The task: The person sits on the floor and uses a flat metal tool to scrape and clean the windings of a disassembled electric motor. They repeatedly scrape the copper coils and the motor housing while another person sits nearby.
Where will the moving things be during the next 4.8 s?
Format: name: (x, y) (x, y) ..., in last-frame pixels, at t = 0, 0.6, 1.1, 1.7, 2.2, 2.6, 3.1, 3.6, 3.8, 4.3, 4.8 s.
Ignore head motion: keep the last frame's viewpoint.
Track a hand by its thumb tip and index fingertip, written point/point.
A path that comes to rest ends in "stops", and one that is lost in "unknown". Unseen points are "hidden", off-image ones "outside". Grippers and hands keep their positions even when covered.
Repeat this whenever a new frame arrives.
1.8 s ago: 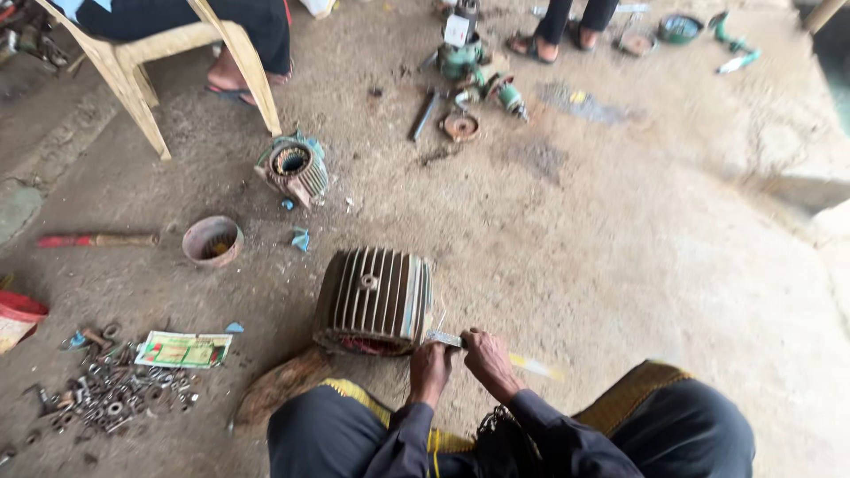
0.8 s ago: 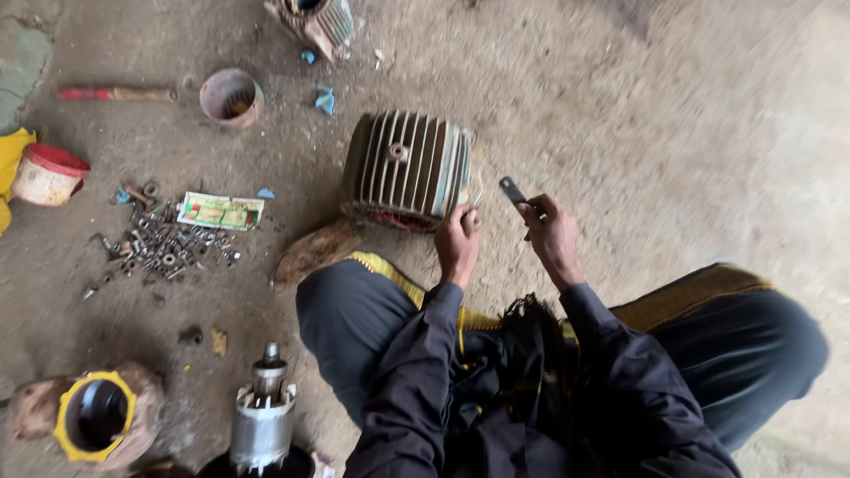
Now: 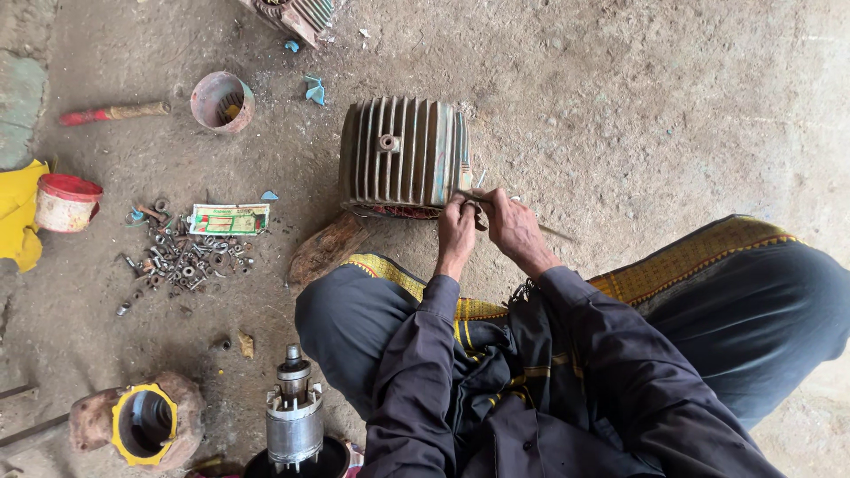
flat metal hacksaw blade: (513, 215) (526, 217) (516, 223) (515, 226) (521, 219) (515, 224) (520, 223) (543, 209) (513, 226) (529, 221) (533, 213)
white-sleeved motor lead wires: (473, 194) (473, 190) (472, 194) (472, 190) (469, 193) (473, 194) (472, 194) (468, 194) (453, 214) stops
left hand: (469, 202)/(481, 195) (470, 205)/(478, 190) (467, 208)/(481, 198) (466, 207)/(472, 199) (466, 205)/(479, 198) (469, 208)/(482, 205) (468, 210)/(480, 207) (475, 210)/(466, 189) (484, 212)/(492, 210) (483, 216)/(483, 213) (479, 215)/(482, 210)
right hand: (487, 204)/(491, 202) (506, 198)/(505, 194) (499, 205)/(501, 205) (498, 203)/(501, 206) (501, 198)/(506, 197) (503, 202)/(504, 200) (503, 203)/(505, 208) (530, 195)/(535, 195) (508, 209)/(513, 212) (515, 211)/(520, 211) (523, 204)/(525, 207)

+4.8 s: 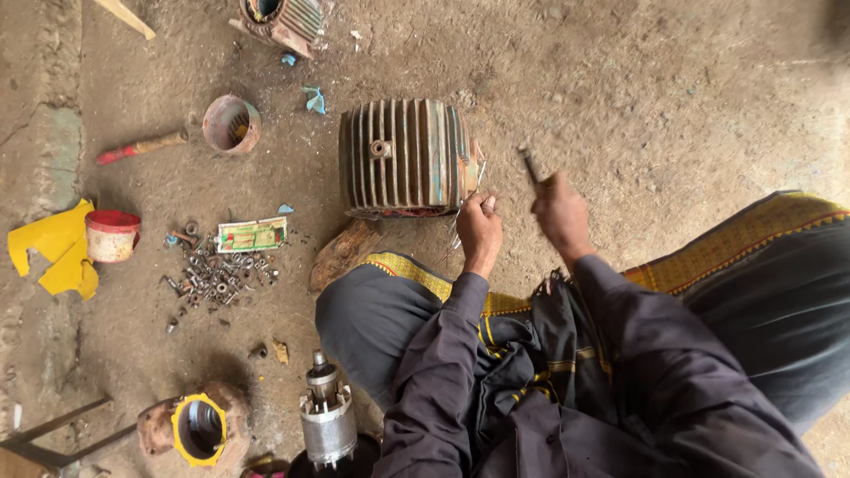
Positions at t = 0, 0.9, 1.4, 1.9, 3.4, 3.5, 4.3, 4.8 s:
flat metal hacksaw blade: (547, 197) (531, 204) (542, 198) (540, 208) (531, 204) (534, 207) (527, 217) (550, 208)
white-sleeved motor lead wires: (460, 212) (459, 216) (471, 194) stops
left hand: (490, 205)/(493, 199) (487, 214)/(487, 202) (482, 203)/(482, 196) (476, 212)/(473, 195) (491, 206)/(491, 195) stops
right hand: (535, 188)/(538, 191) (523, 194)/(528, 197) (516, 191)/(521, 183) (512, 202)/(503, 193) (511, 184)/(511, 192) (513, 185)/(511, 193) (511, 198)/(507, 190) (507, 205)/(503, 195)

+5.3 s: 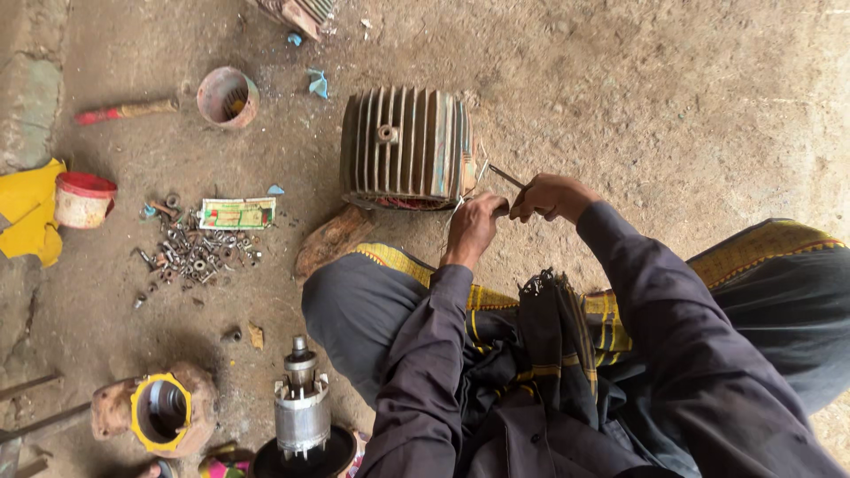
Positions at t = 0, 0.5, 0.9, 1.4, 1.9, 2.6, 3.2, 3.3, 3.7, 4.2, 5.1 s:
flat metal hacksaw blade: (534, 194) (568, 201) (532, 219) (529, 205) (552, 204) (534, 214) (540, 203) (523, 208) (526, 202) (519, 216) (519, 212)
white-sleeved motor lead wires: (462, 200) (481, 183) (480, 188) (475, 194) (477, 190) (476, 194) stops
left hand: (484, 209)/(502, 203) (482, 190)/(486, 182) (477, 198)/(487, 183) (480, 196)/(486, 192) (482, 197)/(487, 192) (472, 198)/(476, 193) (485, 203)/(488, 194) (486, 203)/(488, 195) (479, 206)/(484, 199) (481, 200)/(488, 194) (483, 202)/(490, 196)
right hand: (518, 214)/(515, 214) (559, 185)/(551, 189) (500, 204)/(508, 204) (495, 195)/(503, 194) (527, 176)/(531, 181) (492, 201)/(501, 205) (516, 186)/(516, 187) (503, 192)/(506, 196) (509, 187)/(514, 188) (505, 192)/(507, 195) (507, 189)/(509, 193)

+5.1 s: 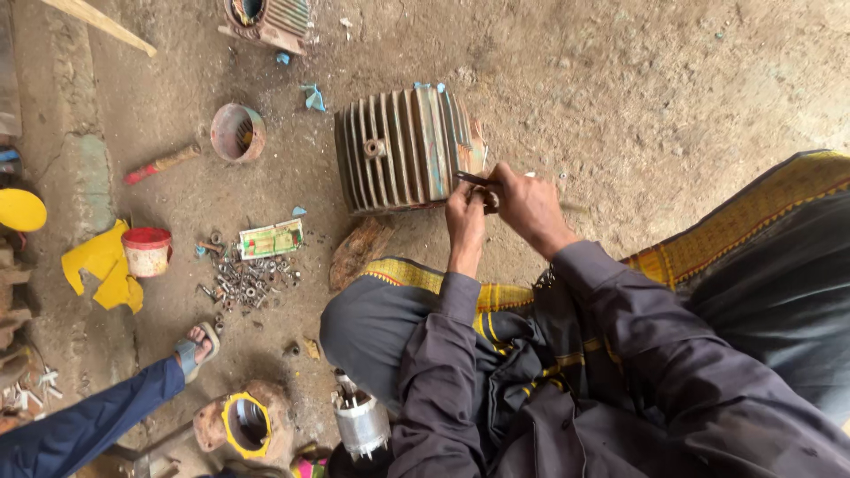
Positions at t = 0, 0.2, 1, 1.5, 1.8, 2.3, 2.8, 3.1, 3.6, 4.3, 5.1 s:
flat metal hacksaw blade: (521, 191) (543, 180) (547, 183) (523, 195) (524, 196) (526, 183) (528, 176) (525, 168) (553, 156) (525, 219) (530, 201)
white-sleeved motor lead wires: (477, 183) (478, 183) (480, 177) (478, 181) (477, 182) (476, 179) (477, 177) (477, 180) (480, 175) (479, 197) (465, 207)
left hand: (481, 189)/(488, 179) (479, 190)/(487, 181) (479, 190)/(487, 179) (475, 187)/(484, 181) (472, 187)/(481, 180) (473, 187)/(481, 178) (472, 189)/(480, 180) (472, 190)/(479, 179) (478, 186)/(480, 178) (469, 190)/(464, 181) (502, 200)/(503, 199)
right hand: (501, 170)/(506, 173) (522, 165)/(521, 164) (512, 158)/(517, 162) (494, 173)/(499, 176) (497, 173)/(501, 178) (498, 168)/(504, 173) (501, 163)/(505, 165) (504, 153)/(509, 159) (542, 142)/(546, 139) (488, 193)/(485, 191) (509, 175)/(514, 199)

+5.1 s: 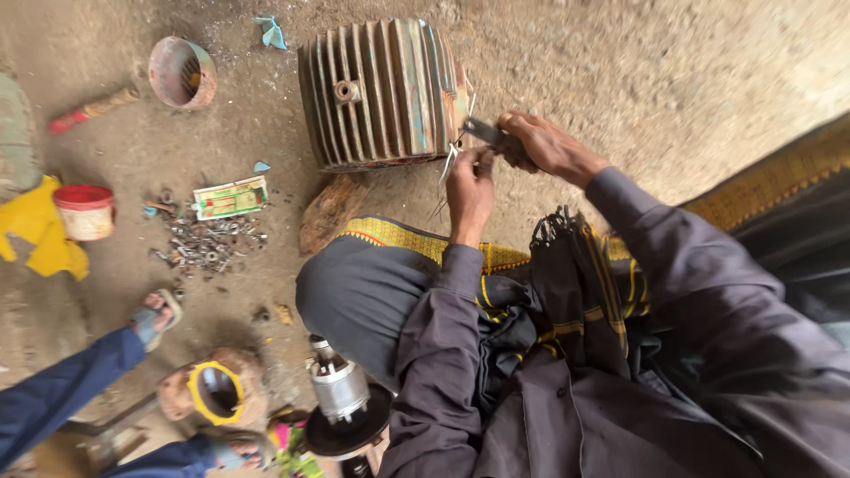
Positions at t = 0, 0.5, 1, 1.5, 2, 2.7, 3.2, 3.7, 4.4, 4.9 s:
flat metal hacksaw blade: (525, 151) (563, 144) (553, 159) (580, 107) (540, 149) (545, 152) (545, 159) (540, 159) (536, 153) (606, 102)
white-sleeved motor lead wires: (452, 158) (453, 162) (454, 160) (460, 138) (454, 143) stops
left hand: (493, 150)/(493, 150) (506, 151)/(514, 148) (508, 153)/(509, 158) (503, 135)/(505, 130) (495, 134)/(497, 132) (506, 137)/(516, 136) (505, 147)/(504, 130) (502, 143)/(507, 140) stops
right hand: (504, 121)/(506, 149) (543, 117)/(538, 121) (519, 139)/(530, 136) (555, 78)/(554, 97) (519, 126)/(525, 138) (529, 109)/(531, 141) (513, 129)/(520, 145) (519, 115)/(530, 148) (509, 124)/(523, 137) (574, 69)/(572, 79)

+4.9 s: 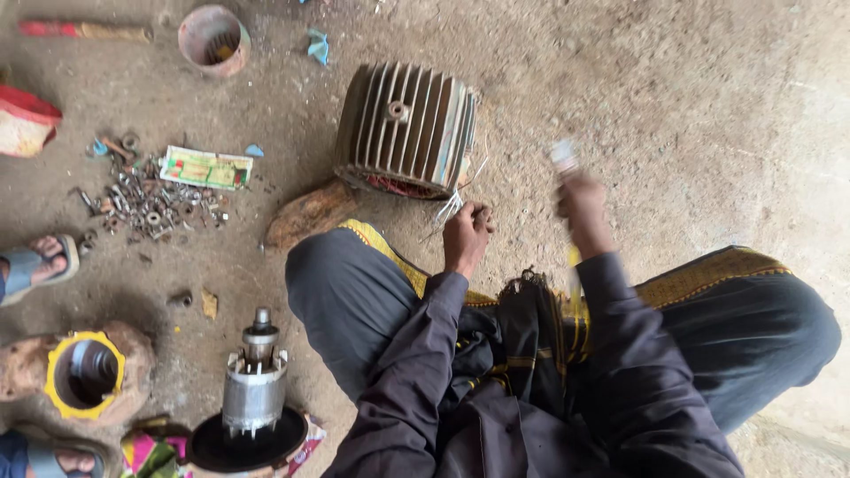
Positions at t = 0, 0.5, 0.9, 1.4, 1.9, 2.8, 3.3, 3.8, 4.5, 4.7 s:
flat metal hacksaw blade: (571, 210) (526, 241) (576, 202) (528, 232) (543, 211) (519, 229) (539, 222) (537, 219) (534, 219) (527, 229)
left hand: (488, 209)/(490, 212) (488, 224)/(487, 215) (490, 201)/(488, 197) (481, 197)/(478, 198) (481, 200)/(481, 202) (484, 198)/(484, 200) (483, 200)/(484, 205) (487, 196)/(486, 198) (488, 208)/(488, 212) (487, 211)/(489, 214)
right hand: (557, 179)/(551, 186) (510, 213)/(509, 225) (568, 185)/(564, 178) (510, 199)/(518, 203) (532, 193)/(527, 204) (512, 192)/(507, 207) (528, 182)/(523, 192) (527, 189)/(521, 200) (522, 196)/(515, 208) (523, 197)/(511, 205)

